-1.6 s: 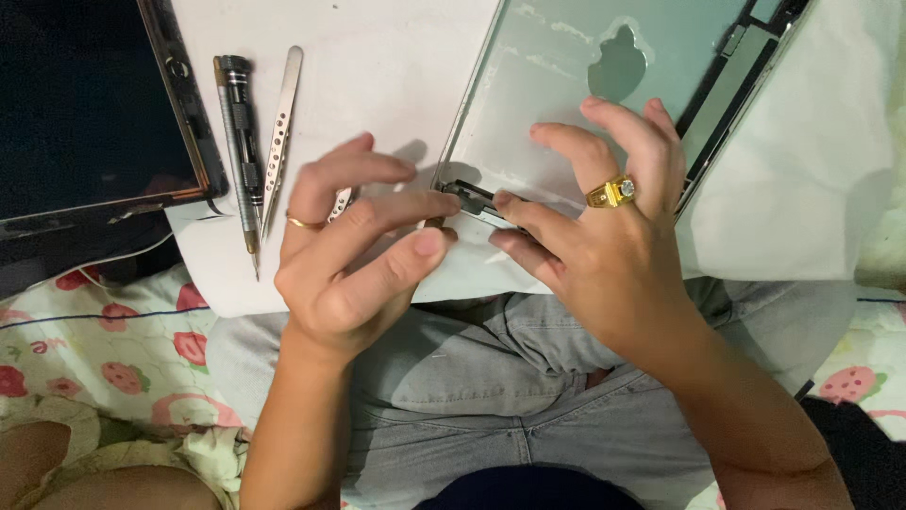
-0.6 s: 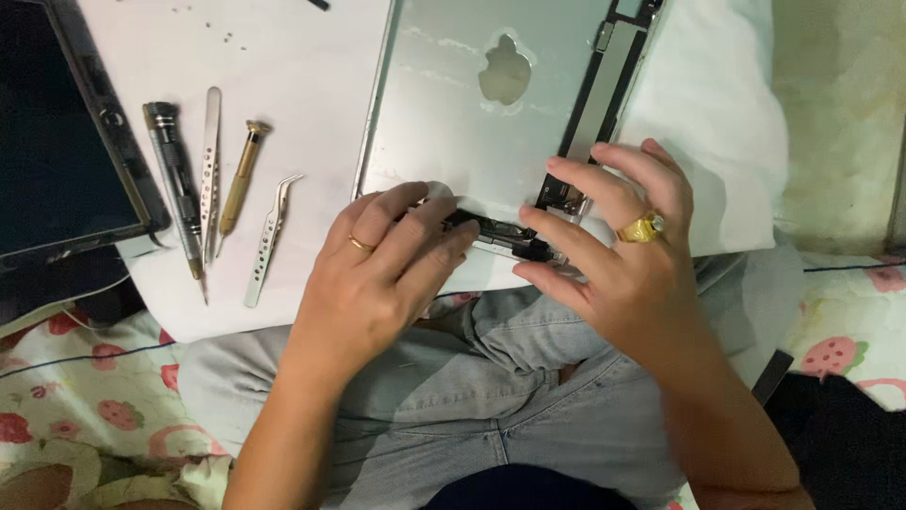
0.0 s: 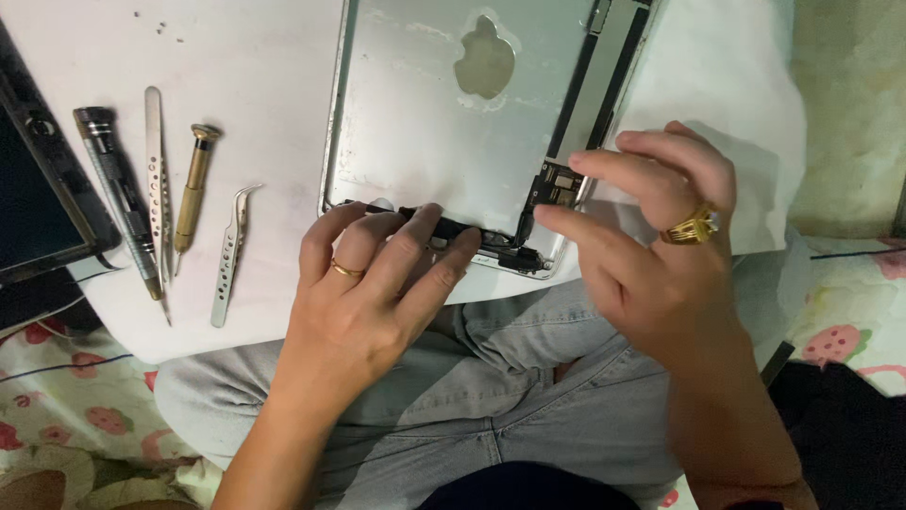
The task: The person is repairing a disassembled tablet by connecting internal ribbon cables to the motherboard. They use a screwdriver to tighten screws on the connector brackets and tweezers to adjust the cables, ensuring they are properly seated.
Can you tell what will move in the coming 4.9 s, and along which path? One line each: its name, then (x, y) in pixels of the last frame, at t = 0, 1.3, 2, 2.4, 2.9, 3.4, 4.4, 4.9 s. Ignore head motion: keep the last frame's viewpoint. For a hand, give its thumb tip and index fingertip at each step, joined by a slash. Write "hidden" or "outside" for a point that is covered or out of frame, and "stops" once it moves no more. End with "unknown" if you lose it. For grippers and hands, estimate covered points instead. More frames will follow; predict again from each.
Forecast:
silver tablet back housing: (484, 60) (486, 58) (484, 63) (464, 76) (434, 94) (475, 58) (469, 47) (470, 43)
left hand: (441, 250)/(467, 234) (453, 266)/(491, 235) (476, 251)/(492, 240) (445, 276)/(433, 251) (341, 221)/(290, 240) (274, 162)/(273, 153) (366, 222)/(359, 191) (339, 210)/(350, 193)
right hand: (600, 193)/(541, 211) (529, 252)/(532, 239) (533, 234)/(526, 246) (473, 287)/(479, 256) (422, 310)/(405, 267) (401, 255)/(388, 191) (409, 200)/(411, 184) (406, 197)/(404, 192)

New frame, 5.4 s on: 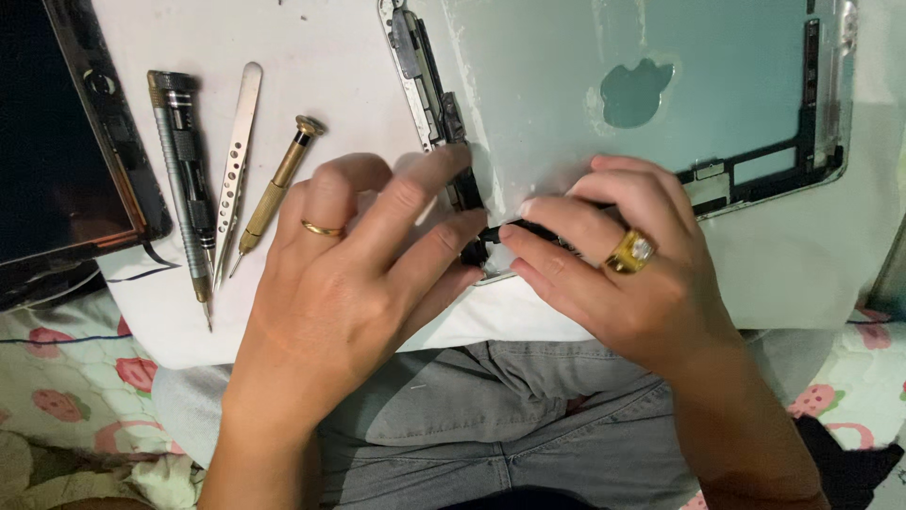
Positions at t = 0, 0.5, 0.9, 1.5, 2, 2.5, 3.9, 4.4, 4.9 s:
straight silver tweezers: (236, 169) (236, 169) (236, 169) (236, 169) (236, 169) (236, 169) (400, 282) (418, 300) (421, 296)
left hand: (486, 261)/(467, 216) (455, 251)/(472, 215) (439, 227)/(471, 209) (478, 245)/(467, 202) (499, 245)/(514, 241) (499, 243)/(505, 240) (462, 286)/(408, 258) (479, 293)/(449, 307) (485, 286)/(459, 310)
right hand: (512, 235)/(512, 230) (503, 243)/(500, 233) (506, 257)/(497, 248) (515, 240)/(496, 243) (581, 233)/(531, 224) (581, 218)/(533, 240) (551, 253)/(539, 230) (551, 254)/(541, 220) (543, 256)/(539, 224)

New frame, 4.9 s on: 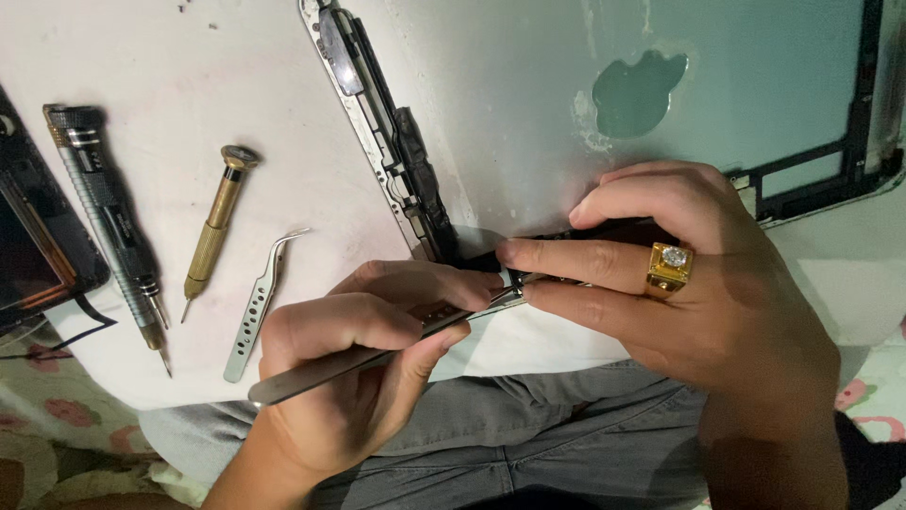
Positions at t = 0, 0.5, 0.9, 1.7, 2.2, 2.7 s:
straight silver tweezers: (382, 348) (385, 358) (382, 371) (391, 378) (373, 371) (369, 361)
left hand: (455, 336)/(428, 361) (447, 340)/(440, 365) (437, 349)/(426, 374) (434, 348)/(435, 377) (443, 341)/(435, 382) (436, 340)/(434, 363)
right hand: (536, 274)/(527, 244) (535, 282)/(532, 234) (520, 277)/(523, 242) (536, 284)/(515, 264) (571, 256)/(572, 260) (549, 260)/(553, 275)

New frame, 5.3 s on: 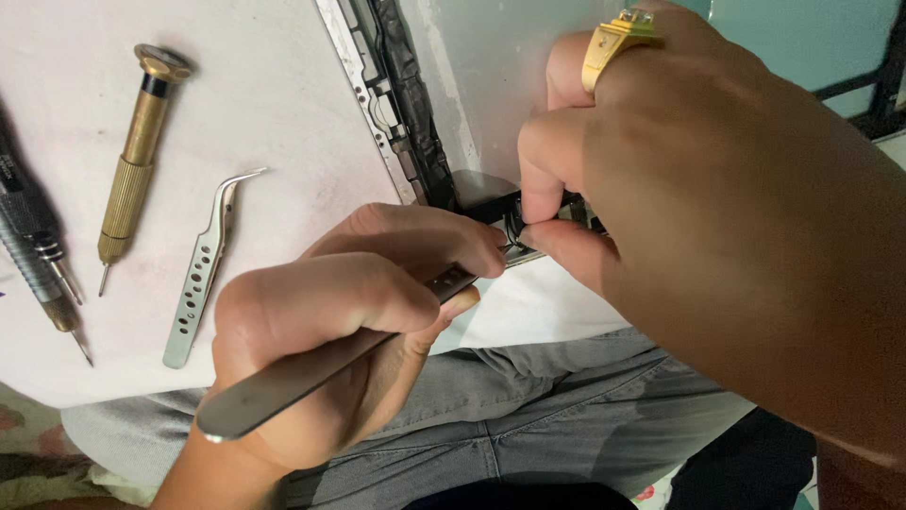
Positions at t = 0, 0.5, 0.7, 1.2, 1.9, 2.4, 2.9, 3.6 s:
straight silver tweezers: (354, 348) (357, 357) (360, 356) (368, 355) (344, 321) (106, 353) (69, 358) hidden
left hand: (445, 311)/(435, 338) (450, 315)/(437, 363) (450, 313)/(434, 364) (451, 311)/(441, 355) (448, 302)/(424, 333) (318, 295)/(177, 288) (264, 315)/(96, 276) (336, 259)/(468, 202)
right hand: (718, 217)/(741, 224) (555, 225)/(575, 228) (554, 219)/(575, 229) (559, 226)/(571, 236) (573, 218)/(589, 243) (573, 207)/(593, 229) (521, 228)/(569, 224) (490, 176)/(588, 180)

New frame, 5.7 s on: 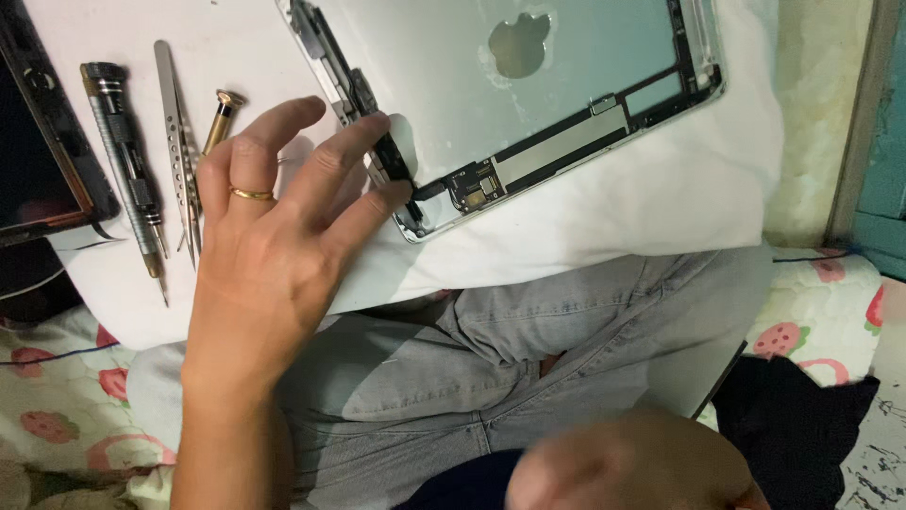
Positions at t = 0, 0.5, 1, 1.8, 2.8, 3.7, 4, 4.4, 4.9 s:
silver tablet back housing: (518, 47) (518, 47) (518, 47) (527, 58) (472, 195) (445, 164) (448, 151) stops
left hand: (383, 201)/(396, 182) (358, 223)/(377, 200) (370, 207)/(378, 196) (314, 21)/(309, 53) (341, 117)/(352, 53) (244, 115)/(267, 89) (271, 150)/(299, 125) (255, 122)/(276, 119) (211, 100)/(230, 82)
right hand: outside (572, 218)/(548, 193) (483, 229)/(451, 201) (576, 222)/(618, 141) (507, 70)/(467, 58) (421, 282)/(387, 141) (433, 250)/(398, 136) (415, 230)/(362, 166) (377, 204)/(334, 187)

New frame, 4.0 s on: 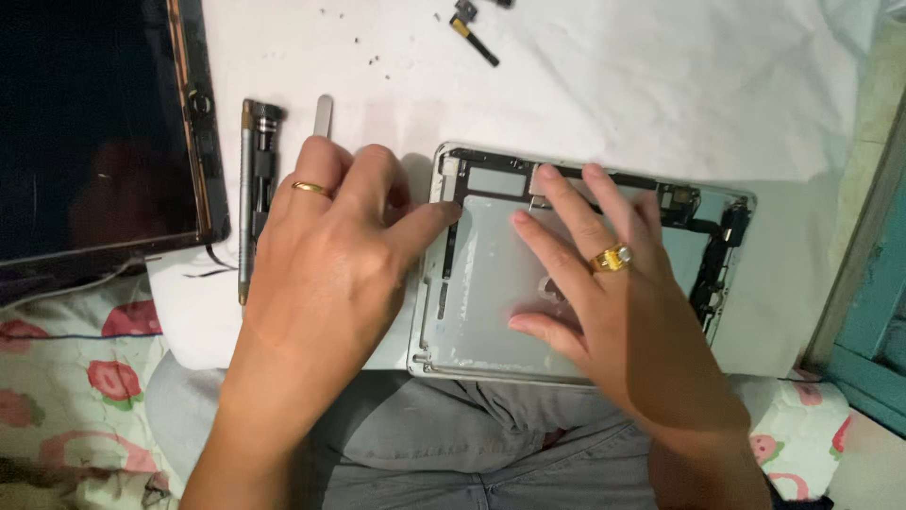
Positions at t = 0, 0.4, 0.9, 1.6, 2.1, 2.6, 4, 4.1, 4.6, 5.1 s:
small black tablet component: outside outside outside outside outside outside (498, 202) (504, 204) (501, 197) (499, 191)
left hand: (416, 217)/(445, 198) (415, 192)/(433, 192) (392, 170)/(413, 157) (349, 141)/(389, 139) (347, 137)/(392, 132) outside (499, 211)/(508, 204) (501, 216)/(512, 212) (492, 202)/(529, 189) (365, 161)/(404, 146)
right hand: (512, 324)/(519, 221) (501, 302)/(480, 240) (496, 285)/(453, 256) (503, 350)/(503, 318) (494, 369)/(480, 322) (507, 374)/(502, 344) (534, 230)/(519, 203) (534, 228)/(522, 205) (532, 217)/(527, 212) (513, 176)/(506, 192)

